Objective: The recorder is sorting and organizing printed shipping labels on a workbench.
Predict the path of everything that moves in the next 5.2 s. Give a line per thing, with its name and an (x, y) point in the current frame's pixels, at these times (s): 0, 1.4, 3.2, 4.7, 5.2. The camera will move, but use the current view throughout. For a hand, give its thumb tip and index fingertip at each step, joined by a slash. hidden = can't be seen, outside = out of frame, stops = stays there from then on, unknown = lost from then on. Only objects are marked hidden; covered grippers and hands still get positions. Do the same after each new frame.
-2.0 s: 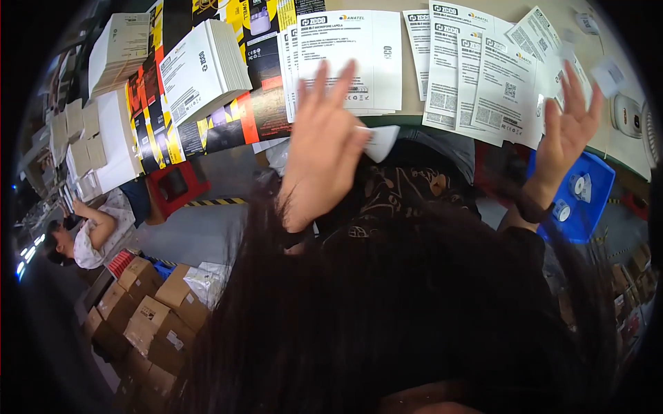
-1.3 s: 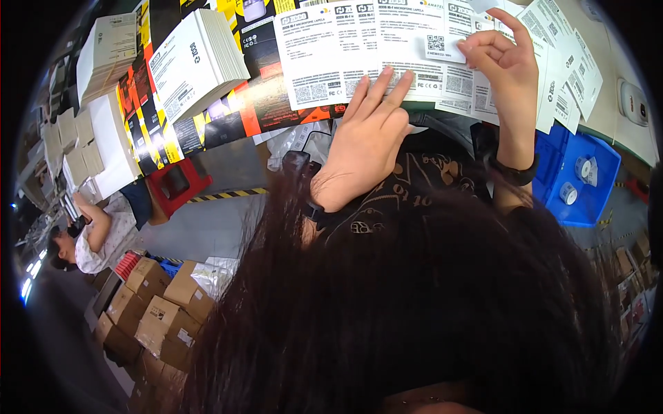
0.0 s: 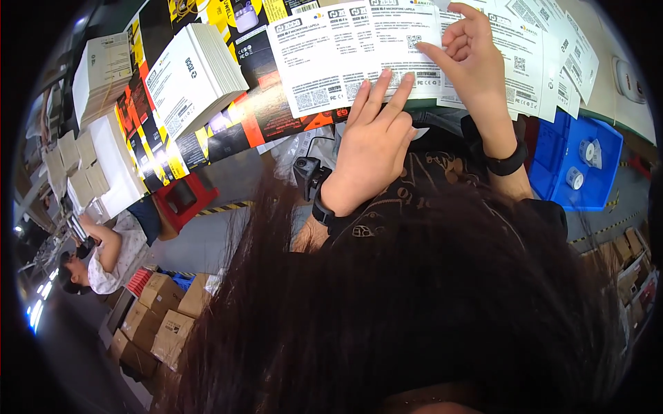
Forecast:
small QR code sticker: (441, 4) (431, 37) hidden (377, 36) (340, 26)
right hand: (423, 48)/(448, 13) (425, 42)/(420, 6) unknown

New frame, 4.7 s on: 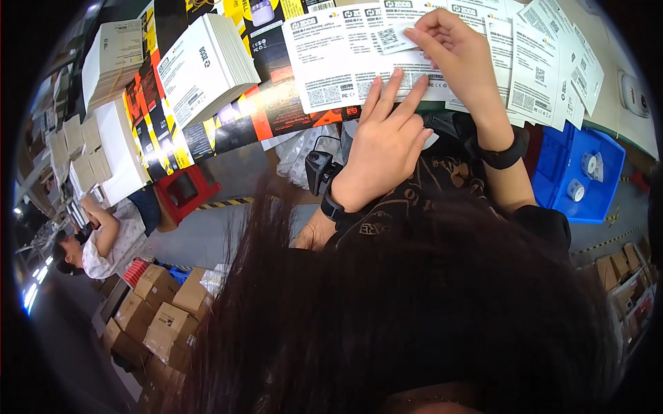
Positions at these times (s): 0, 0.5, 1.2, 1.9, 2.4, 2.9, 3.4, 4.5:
small QR code sticker: (393, 38) (358, 26) (358, 29) (372, 18) (419, 16) (443, 17) (386, 30) (408, 52)
right hand: (409, 35)/(415, 35) (375, 26)/(385, 24) (377, 29)/(385, 32) (385, 21)/(387, 24) (441, 26)/(443, 24) (478, 30)/(474, 26) (433, 41)/(418, 35) (428, 37)/(432, 47)

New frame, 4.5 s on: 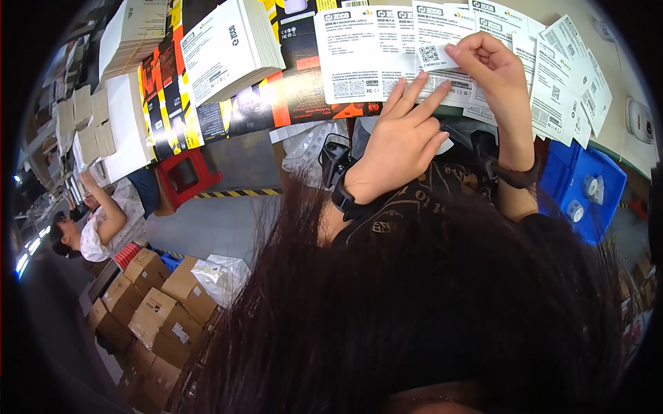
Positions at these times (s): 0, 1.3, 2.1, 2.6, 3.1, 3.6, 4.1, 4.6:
white label backing strip: (444, 146) (380, 256) hidden hidden (420, 127) (428, 128) stops
small QR code sticker: (432, 56) (450, 52) (434, 38) (443, 31) (453, 24) (446, 57) stops
white printed card: (444, 55) (445, 54) (442, 56) (448, 50) (490, 57) stops
white printed card: (407, 52) (407, 53) (405, 43) (410, 54) (430, 56) (431, 60) stops
left hand: (444, 137)/(428, 136) (336, 405)/(348, 402) (419, 116)/(412, 111) (404, 125)/(398, 117) (410, 124)/(399, 119) (418, 127)/(408, 122) stops
right hand: (453, 44)/(455, 54) (462, 46)/(471, 54) (447, 53)/(454, 41) (414, 95)/(410, 43) (460, 73)/(468, 37) (463, 57)/(464, 57) (460, 57)/(464, 58) (472, 58)/(474, 60)

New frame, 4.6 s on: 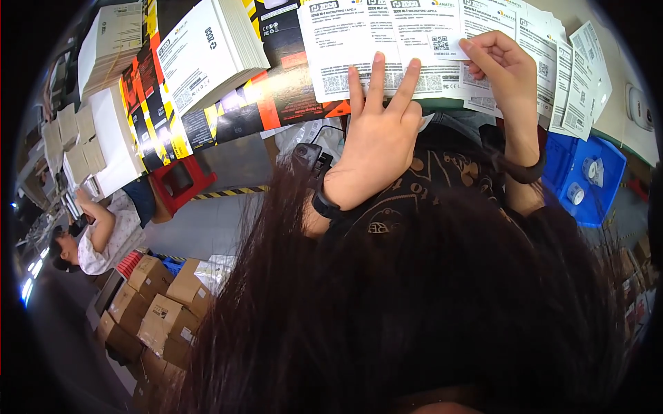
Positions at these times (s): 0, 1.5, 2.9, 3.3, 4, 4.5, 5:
right hand: (468, 45)/(470, 46) (461, 45)/(464, 48) (435, 54)/outside unknown

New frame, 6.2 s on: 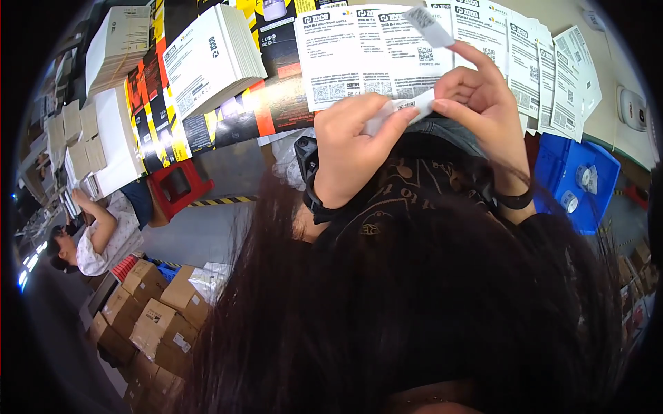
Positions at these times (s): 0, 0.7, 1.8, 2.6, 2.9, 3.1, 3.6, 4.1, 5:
white label backing strip: (394, 112) (398, 117) (419, 139) (416, 142) (421, 142) (421, 142) (416, 139) stops
small QR code sticker: (428, 26) (520, 27) hidden (434, 13) (436, 14) (444, 14) stops
small QR code sticker: (414, 103) (473, 45) hidden (400, 57) (401, 58) (408, 57) stops
white printed card: (415, 58) (415, 58) (456, 57) hidden hidden hidden hidden hidden hidden
white printed card: (371, 56) (371, 56) (398, 57) (391, 61) (399, 60) stops
left hand: (408, 111)/(391, 105) (413, 123)/(398, 118) (406, 144)/(400, 141) (403, 145)/(391, 149) (409, 146)/(395, 150) (409, 147)/(396, 150) (407, 142)/(395, 147) stops
right hand: (438, 103)/(436, 63) (487, 66)/(517, 34) (438, 52)/outside (423, 57)/(440, 18) (450, 74)/(468, 18) (430, 59)/(447, 21) (435, 58)/(451, 25) (420, 56)/(447, 21) (443, 46)/(451, 23)

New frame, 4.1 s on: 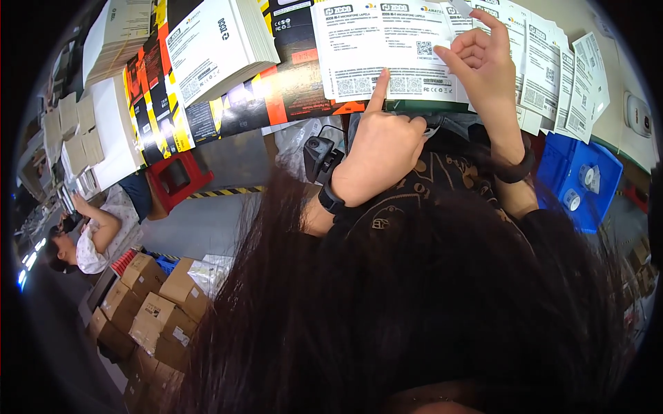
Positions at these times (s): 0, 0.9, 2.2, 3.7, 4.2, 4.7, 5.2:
white label backing strip: (431, 128) (433, 131) (429, 141) (411, 134) (405, 102) (408, 102) (402, 104)
small QR code sticker: (461, 7) (462, 11) (399, 46) hidden (485, 45) (485, 45) hidden
small QR code sticker: hidden hidden hidden hidden (413, 96) (417, 97) (475, 6)
white printed card: (418, 51) (421, 49) hidden (514, 53) stops
white printed card: (355, 49) (355, 48) (390, 51) (463, 44) (468, 42) stops
left hand: (420, 134)/(408, 139) (421, 139)/(407, 140) (417, 146)/(406, 147) (405, 140)/(392, 139) (399, 111)/(395, 104) (409, 101)/(405, 99) (412, 115)/(393, 103)
right hand: (438, 49)/(466, 15) (462, 40)/(472, 18) (418, 45)/(421, 45) (435, 77)/(438, 26) (427, 98)/(426, 91) (424, 97)/(425, 91) (465, 57)/(472, 17)

